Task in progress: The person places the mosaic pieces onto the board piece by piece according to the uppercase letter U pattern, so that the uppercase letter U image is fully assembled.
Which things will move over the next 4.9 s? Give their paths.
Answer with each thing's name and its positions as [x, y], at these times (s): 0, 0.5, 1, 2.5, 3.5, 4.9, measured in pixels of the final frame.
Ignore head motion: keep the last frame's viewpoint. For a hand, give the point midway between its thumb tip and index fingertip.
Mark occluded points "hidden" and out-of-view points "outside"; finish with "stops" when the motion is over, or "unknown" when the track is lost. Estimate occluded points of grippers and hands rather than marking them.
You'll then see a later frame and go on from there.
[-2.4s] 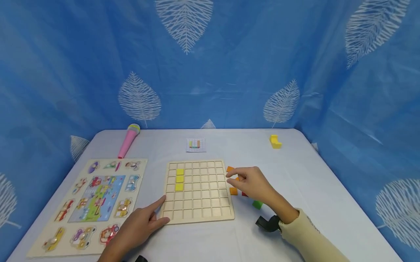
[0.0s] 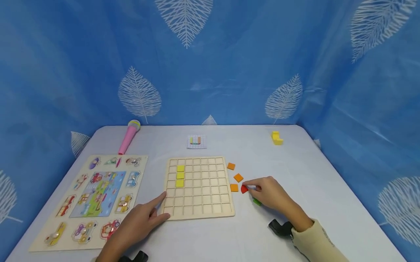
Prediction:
red quarter-circle mosaic piece: [244, 189] [243, 189] [244, 187] [216, 183] [185, 190] [179, 191]
right hand: [247, 189] [244, 193] [246, 191] [219, 187] [187, 194] [181, 194]

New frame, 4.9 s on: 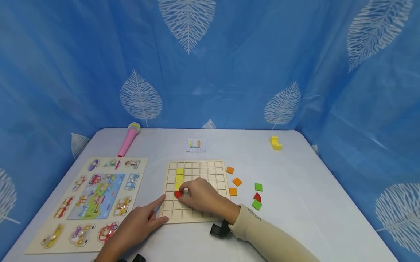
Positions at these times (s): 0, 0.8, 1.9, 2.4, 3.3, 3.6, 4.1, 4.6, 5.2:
right hand: [180, 197] [179, 197] [180, 196] [190, 186] [253, 181] [259, 191] [265, 205] [264, 207] [261, 207]

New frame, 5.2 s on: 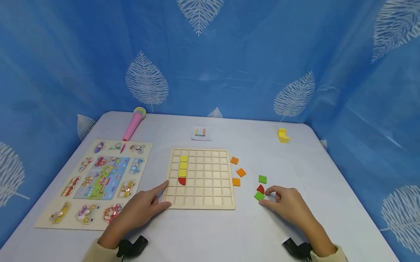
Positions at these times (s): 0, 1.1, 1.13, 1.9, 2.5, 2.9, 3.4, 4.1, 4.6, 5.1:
green square mosaic piece: [259, 196] [260, 195] [260, 195] [260, 194] [252, 189] [228, 182] [214, 178] [197, 181] [193, 181] [191, 181]
right hand: [264, 199] [264, 199] [264, 199] [264, 198] [256, 193] [234, 185] [217, 181] [201, 183] [196, 184] [195, 183]

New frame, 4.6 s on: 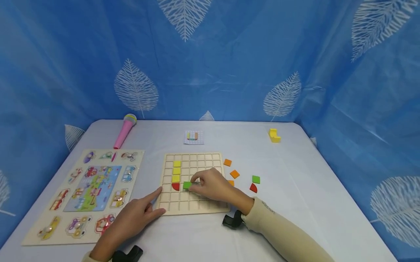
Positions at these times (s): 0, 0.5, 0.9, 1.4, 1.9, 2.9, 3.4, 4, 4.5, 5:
right hand: [190, 188] [189, 187] [189, 187] [186, 187] [188, 188] [201, 180] [233, 176] [256, 176] [262, 180] [261, 181]

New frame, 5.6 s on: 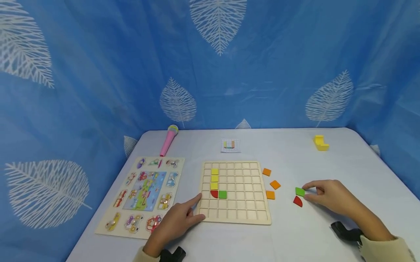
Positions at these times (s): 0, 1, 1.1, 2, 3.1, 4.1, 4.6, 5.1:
green square mosaic piece: [300, 191] [299, 187] [297, 185] [287, 186] [252, 188] [235, 194] [232, 194] [232, 195]
right hand: [306, 195] [305, 191] [303, 190] [293, 191] [256, 191] [240, 196] [235, 196] [234, 195]

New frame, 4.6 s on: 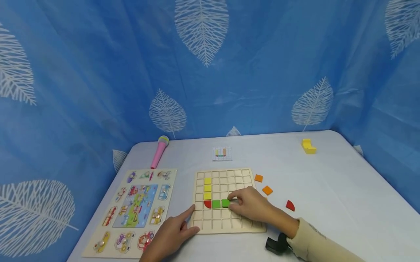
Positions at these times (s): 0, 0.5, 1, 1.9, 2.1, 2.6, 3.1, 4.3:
right hand: [229, 205] [228, 204] [229, 205] [247, 204] [262, 203] [290, 204] [293, 207] [292, 207]

